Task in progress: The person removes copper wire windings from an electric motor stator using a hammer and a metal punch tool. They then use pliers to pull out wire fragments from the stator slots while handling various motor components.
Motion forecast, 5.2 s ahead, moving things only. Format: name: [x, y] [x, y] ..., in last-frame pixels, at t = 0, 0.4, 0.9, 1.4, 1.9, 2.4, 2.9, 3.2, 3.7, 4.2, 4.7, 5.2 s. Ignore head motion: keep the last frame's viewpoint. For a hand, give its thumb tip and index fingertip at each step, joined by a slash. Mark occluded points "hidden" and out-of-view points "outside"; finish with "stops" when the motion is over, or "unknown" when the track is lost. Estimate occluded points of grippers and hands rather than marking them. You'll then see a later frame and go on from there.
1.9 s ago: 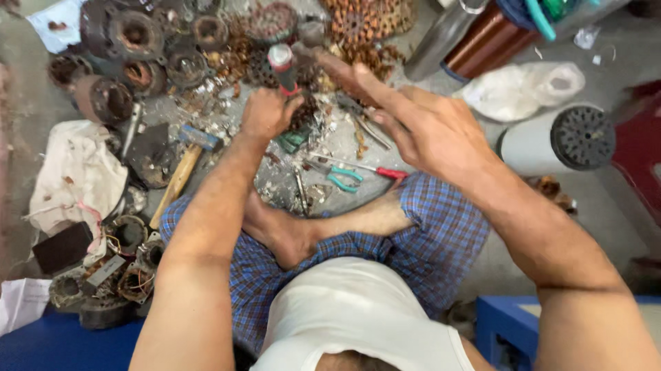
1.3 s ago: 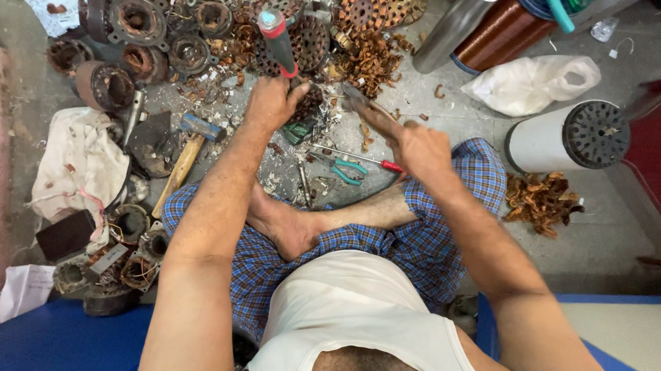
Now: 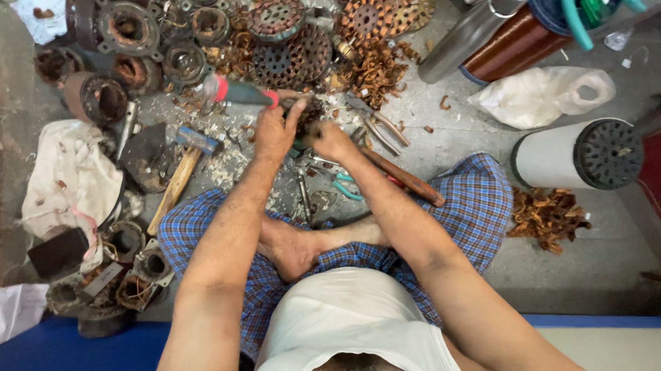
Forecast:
hammer with brown wooden handle: [395, 172] [395, 172] [395, 172] [395, 172] [395, 172] [395, 172] [383, 160] [380, 157] [462, 88] [415, 108] [383, 99] [386, 160]
large punch screwdriver with red and dark green handle: [251, 94] [246, 96] [262, 115] [340, 118] [355, 90] [340, 81] [309, 74] [301, 74] [304, 77] [308, 86] [298, 85] [300, 72]
green round stator with copper windings: [307, 115] [305, 115] [292, 126] [304, 112] [301, 115] [297, 113] [305, 120] [304, 122] [307, 125] [309, 131] [307, 127] [304, 122]
left hand: [304, 102]/[304, 99] [304, 105]/[303, 101] [302, 122]/[297, 105] [293, 114]/[290, 98] [289, 122]/[290, 102] [287, 123]/[289, 104] [307, 113]/[300, 116] [312, 110]/[299, 105] [313, 115]/[294, 114] [314, 117]/[296, 114] [312, 115]/[292, 113] [308, 115]/[296, 104]
right hand: [307, 140]/[313, 140] [368, 81]/[370, 80] [275, 130]/[282, 101] [325, 127]/[335, 118] [331, 103]/[345, 92] [315, 99]/[331, 85] [297, 106]/[316, 71] [370, 157]/[371, 134] [434, 120]/[446, 74] [424, 139]/[402, 88] [408, 129]/[406, 84] [388, 171]/[374, 143]

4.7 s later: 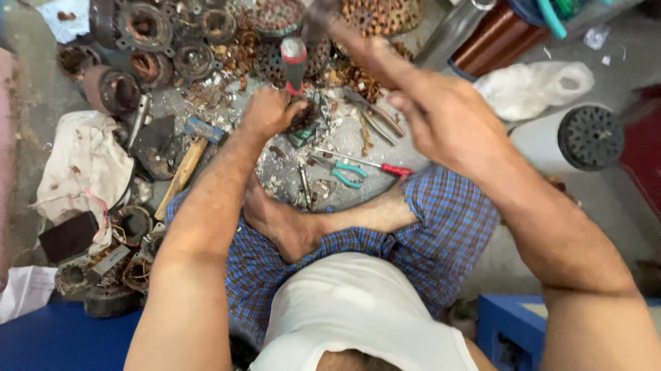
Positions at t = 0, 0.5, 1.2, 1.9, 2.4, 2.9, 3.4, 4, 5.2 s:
hammer with brown wooden handle: [364, 52] [382, 140] [400, 144] stops
large punch screwdriver with red and dark green handle: [294, 70] [295, 56] [350, 137] [340, 128] [362, 105] [316, 96] [314, 98] [309, 99] [342, 50]
green round stator with copper windings: [304, 113] [301, 107] [302, 103] [300, 100] [300, 103] [299, 105] [298, 106] stops
left hand: [308, 100]/[289, 99] [304, 100]/[292, 90] [289, 101]/[305, 88] [284, 97]/[286, 84] [288, 105]/[292, 84] [295, 106]/[294, 90] [294, 106]/[297, 91] [293, 110]/[296, 94] [280, 109]/[287, 86]
right hand: [398, 98]/[391, 43] [386, 154]/[371, 126] [339, 147]/[350, 126] [332, 136]/[341, 118] [342, 100]/[349, 93] [304, 103]/[317, 103] [314, 112]/[319, 96] [301, 104]/[316, 104] [325, 39]/[350, 22]

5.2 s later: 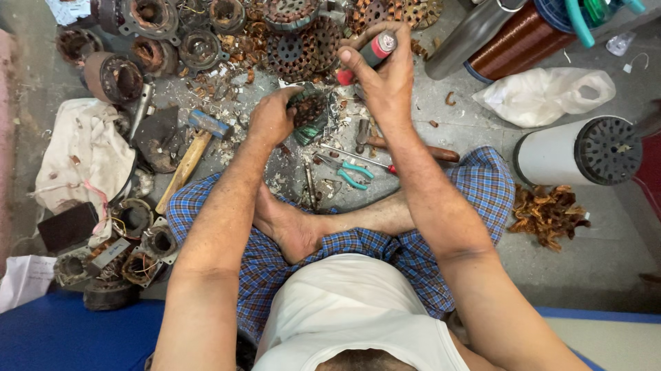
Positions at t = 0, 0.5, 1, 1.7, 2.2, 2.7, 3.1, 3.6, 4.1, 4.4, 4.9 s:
hammer with brown wooden handle: [411, 147] [411, 147] [411, 147] [411, 147] [411, 147] [410, 144] [465, 105] [416, 123] [494, 102] [407, 141] [461, 178]
large punch screwdriver with red and dark green handle: [362, 61] [366, 64] [348, 75] [345, 82] [302, 69] [304, 72] [304, 72] [301, 82] [302, 74] [303, 81] [317, 92]
green round stator with copper windings: [308, 107] [310, 108] [307, 111] [310, 115] [309, 117] [310, 119] [311, 119] [306, 121] [311, 117] [310, 120] [305, 118]
left hand: [294, 113]/[302, 90] [302, 112]/[305, 91] [283, 115]/[294, 87] [298, 119]/[305, 98] [308, 106]/[301, 103] [310, 110]/[294, 108] [309, 110]/[296, 106] [310, 109]/[293, 106] [310, 110]/[295, 106] [310, 114]/[296, 108] [296, 113]/[299, 109]
right hand: [345, 50]/[371, 33] [352, 53]/[379, 38] [325, 69]/[350, 53] [321, 76]/[347, 59] [342, 123]/[348, 89] [413, 149]/[412, 138] [418, 108]/[441, 56] [425, 130]/[411, 103] [450, 112]/[459, 87] [402, 150]/[393, 128] [302, 110]/[313, 81]

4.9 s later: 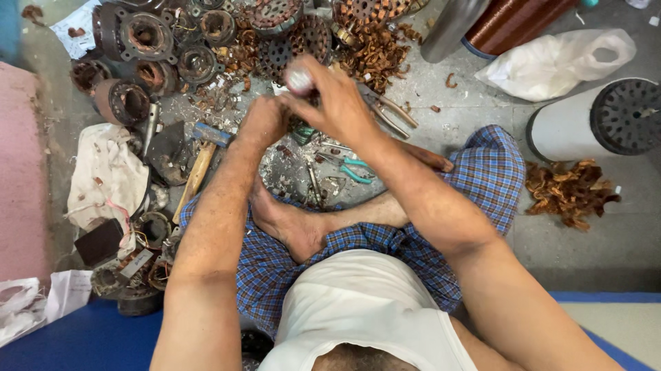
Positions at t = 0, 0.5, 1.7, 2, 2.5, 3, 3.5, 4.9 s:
large punch screwdriver with red and dark green handle: [301, 88] [355, 130] [330, 79] [320, 67] [305, 70] [309, 71] [292, 70] [298, 75]
left hand: [289, 112]/[292, 107] [292, 115]/[302, 86] [286, 115]/[292, 92] [283, 114]/[292, 94] [295, 110]/[294, 97] [291, 113]/[296, 99] [307, 102]/[293, 99] [310, 99]/[289, 98]
right hand: [287, 106]/[295, 77] [341, 140]/[356, 119] [318, 85]/[337, 59] [305, 74]/[323, 48] [289, 82]/[305, 49] [291, 84]/[308, 51] [340, 126]/[344, 93] [417, 83]/[417, 46]

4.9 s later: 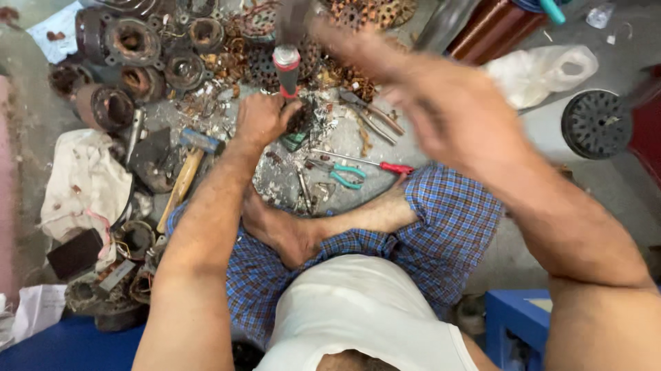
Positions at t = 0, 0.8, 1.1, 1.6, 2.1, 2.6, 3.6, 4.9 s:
hammer with brown wooden handle: hidden [380, 149] [412, 177] [412, 177] [412, 177] [412, 177] [412, 177] [425, 21]
large punch screwdriver with red and dark green handle: [287, 76] [285, 76] [293, 79] [338, 138] [332, 125] [333, 89] [293, 63] [278, 61]
green round stator with copper windings: [299, 117] [293, 112] [295, 116] [293, 106] [293, 102] [288, 103] [293, 105] [292, 107]
left hand: [300, 100]/[278, 99] [296, 105]/[275, 105] [277, 111]/[280, 107] [278, 104]/[293, 89] [281, 100]/[276, 89] [265, 108]/[273, 79] [283, 108]/[286, 88] [293, 97]/[281, 95]
right hand: [412, 82]/[412, 44] [382, 151]/[364, 126] [288, 106]/[296, 53] [328, 150]/[339, 127] [324, 132]/[336, 112] [324, 97]/[336, 71] [280, 76]/[292, 41] [380, 60]/[370, 24]

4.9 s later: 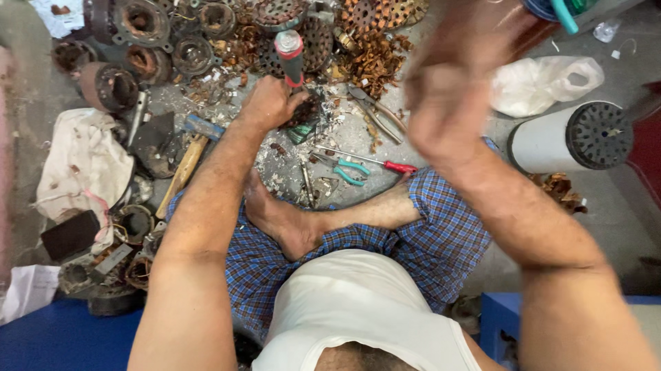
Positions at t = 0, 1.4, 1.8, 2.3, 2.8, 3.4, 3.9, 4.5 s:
hammer with brown wooden handle: [454, 36] [386, 156] [393, 158] [404, 162] [404, 162] [404, 162] [404, 162] [378, 152]
large punch screwdriver with red and dark green handle: [291, 63] [282, 67] [282, 82] [344, 134] [342, 126] [332, 79] [313, 66] [304, 60]
green round stator with copper windings: [303, 108] [298, 105] [289, 109] [304, 100] [302, 101] [303, 105] stops
left hand: [305, 99]/[292, 96] [298, 102]/[289, 93] [290, 102]/[294, 91] [292, 100]/[300, 77] [287, 106]/[288, 89] [287, 116]/[295, 93] [302, 103]/[296, 94] [312, 98]/[297, 96]
right hand: [400, 69]/[393, 34] [372, 155]/[366, 134] [268, 100]/[275, 68] [331, 144]/[346, 123] [330, 134]/[341, 115] [318, 87]/[336, 57] [298, 78]/[316, 44] [381, 159]/[377, 139]

